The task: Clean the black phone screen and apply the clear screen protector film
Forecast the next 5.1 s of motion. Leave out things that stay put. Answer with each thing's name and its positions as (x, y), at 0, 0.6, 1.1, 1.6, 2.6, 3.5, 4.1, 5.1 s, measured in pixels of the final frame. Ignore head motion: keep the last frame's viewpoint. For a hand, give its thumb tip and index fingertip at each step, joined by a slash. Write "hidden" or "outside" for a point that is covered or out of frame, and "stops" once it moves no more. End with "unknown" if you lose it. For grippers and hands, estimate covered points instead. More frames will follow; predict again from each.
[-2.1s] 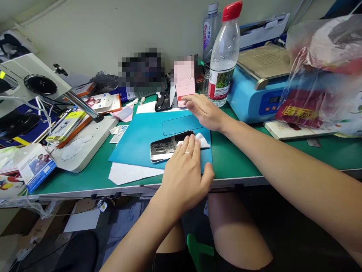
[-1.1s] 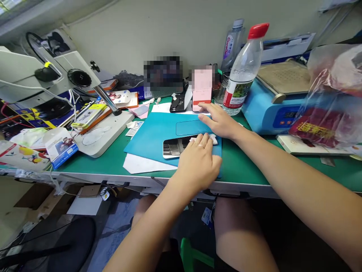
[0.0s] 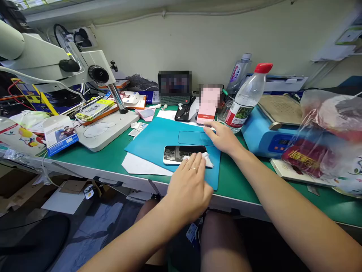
white cleaning wipe: (206, 159) (191, 150) (183, 151) (170, 158) (193, 160) (175, 160) (176, 150) (164, 152)
left hand: (203, 177)/(203, 155) (194, 167)/(191, 149) (184, 164)/(182, 149) (171, 173)/(168, 155) (198, 182)/(190, 166) (187, 182)/(173, 157) (192, 166)/(174, 147) (162, 151)/(165, 152)
right hand: (204, 128)/(201, 124) (203, 131)/(199, 129) (195, 141)/(193, 136) (191, 166)/(189, 148) (202, 169)/(202, 152) (205, 169)/(201, 149) (204, 167)/(201, 149) (203, 170)/(199, 150)

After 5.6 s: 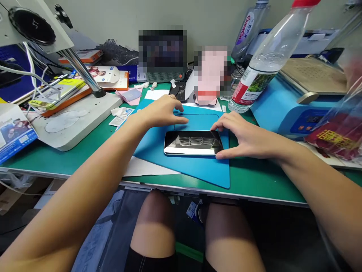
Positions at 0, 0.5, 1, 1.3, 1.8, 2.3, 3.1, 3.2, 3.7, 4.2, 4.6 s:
white cleaning wipe: (153, 134) (149, 125) (144, 117) stops
clear screen protector: (197, 121) (197, 121) (197, 121) (197, 121) (203, 117) (203, 115) (199, 129) (202, 130) (198, 142) (195, 141) (194, 142)
left hand: (186, 120)/(181, 112) (186, 130)/(181, 116) (187, 127)/(183, 117) (182, 112)/(180, 118) (190, 101)/(186, 111) (203, 109)/(199, 122) (206, 134)/(206, 121) (201, 139)/(203, 120) (190, 157)/(195, 125) (176, 155)/(178, 128) (174, 154)/(177, 130)
right hand: (215, 158)/(210, 132) (216, 160)/(211, 134) (217, 155)/(211, 128) (216, 128)/(214, 106) (215, 128)/(208, 104) (223, 117)/(215, 117) (218, 129)/(213, 115) (216, 138)/(212, 112) (211, 153)/(200, 122) (210, 154)/(198, 124) (210, 158)/(199, 125)

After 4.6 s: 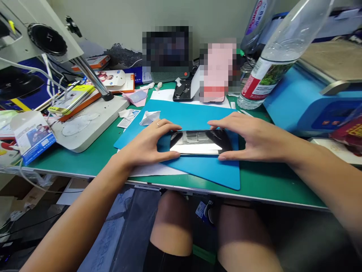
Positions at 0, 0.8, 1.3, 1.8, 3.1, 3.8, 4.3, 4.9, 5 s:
white cleaning wipe: (150, 118) (150, 118) (150, 118) (150, 118) (150, 118) (158, 129) (174, 141) (200, 141) (209, 140)
left hand: (180, 154)/(183, 129) (182, 154)/(182, 130) (182, 154)/(184, 134) (183, 154)/(185, 134) (179, 153)/(182, 134) (156, 126)/(159, 128) (173, 139)/(171, 140) (193, 135)/(197, 140) (200, 135)/(205, 140)
right hand: (218, 158)/(205, 123) (221, 160)/(207, 125) (222, 158)/(207, 126) (221, 159)/(206, 127) (219, 158)/(206, 130) (228, 137)/(213, 124) (223, 142)/(211, 124) (234, 134)/(211, 125) (235, 133)/(211, 126)

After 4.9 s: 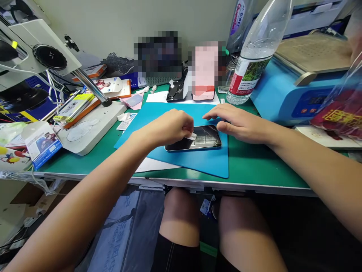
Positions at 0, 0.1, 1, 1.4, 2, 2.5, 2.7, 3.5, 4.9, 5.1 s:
white cleaning wipe: (192, 137) (200, 136) (194, 131) (174, 139) (190, 135) (208, 145) (192, 149) (213, 135) (181, 132) (174, 135)
black smartphone: (193, 138) (193, 138) (193, 138) (193, 138) (194, 138) (210, 137) (195, 138) (205, 143) (194, 140) (193, 141)
left hand: (185, 132)/(189, 137) (192, 131)/(196, 136) (189, 129)/(190, 131) (171, 137)/(172, 141) (185, 133)/(188, 137) (201, 141)/(205, 146) (187, 145)/(190, 149) (205, 133)/(208, 136) (179, 134)/(178, 136) (173, 137)/(172, 139)
right hand: (216, 127)/(201, 121) (217, 126)/(201, 122) (222, 115)/(201, 119) (221, 114)/(201, 117) (213, 154)/(200, 127) stops

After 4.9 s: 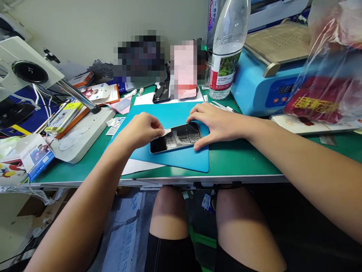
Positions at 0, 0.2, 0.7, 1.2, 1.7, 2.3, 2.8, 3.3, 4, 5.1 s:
white cleaning wipe: (166, 131) (160, 135) (191, 122) (163, 137) (143, 123) (165, 111) stops
left hand: (162, 133)/(162, 135) (157, 137)/(156, 139) (182, 124)/(183, 125) (160, 138)/(159, 141) (139, 123)/(140, 125) (147, 142)/(150, 126) (154, 155)/(157, 120) (155, 161)/(165, 119) (152, 155)/(162, 125) (153, 155)/(163, 127)
right hand: (193, 151)/(185, 125) (192, 150)/(186, 126) (192, 149)/(184, 124) (192, 150)/(185, 125) (192, 148)/(186, 125) (163, 131)/(161, 132) (155, 126)/(155, 128) (150, 134)/(150, 134) (151, 130)/(150, 134) (151, 131)/(150, 134)

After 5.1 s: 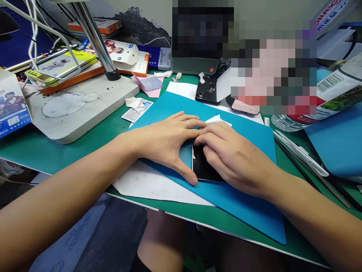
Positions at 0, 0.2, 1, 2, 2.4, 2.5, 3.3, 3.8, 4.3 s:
clear screen protector: (206, 166) (206, 166) (206, 166) (206, 166) (206, 166) (206, 166) (227, 164) (227, 161) (228, 158)
left hand: (196, 184)/(215, 144) (197, 183)/(214, 145) (194, 184)/(215, 144) (196, 186)/(214, 146) (195, 185)/(214, 146) (194, 185)/(213, 145) (200, 186)/(219, 146) (206, 185)/(215, 149) (217, 176)/(212, 150)
right hand: (204, 148)/(195, 149) (204, 146)/(196, 148) (178, 196)/(196, 153) (181, 195)/(197, 150) (181, 194)/(194, 148) (181, 194)/(194, 148) (183, 199)/(201, 151) (188, 196)/(206, 150) (288, 195)/(228, 131)

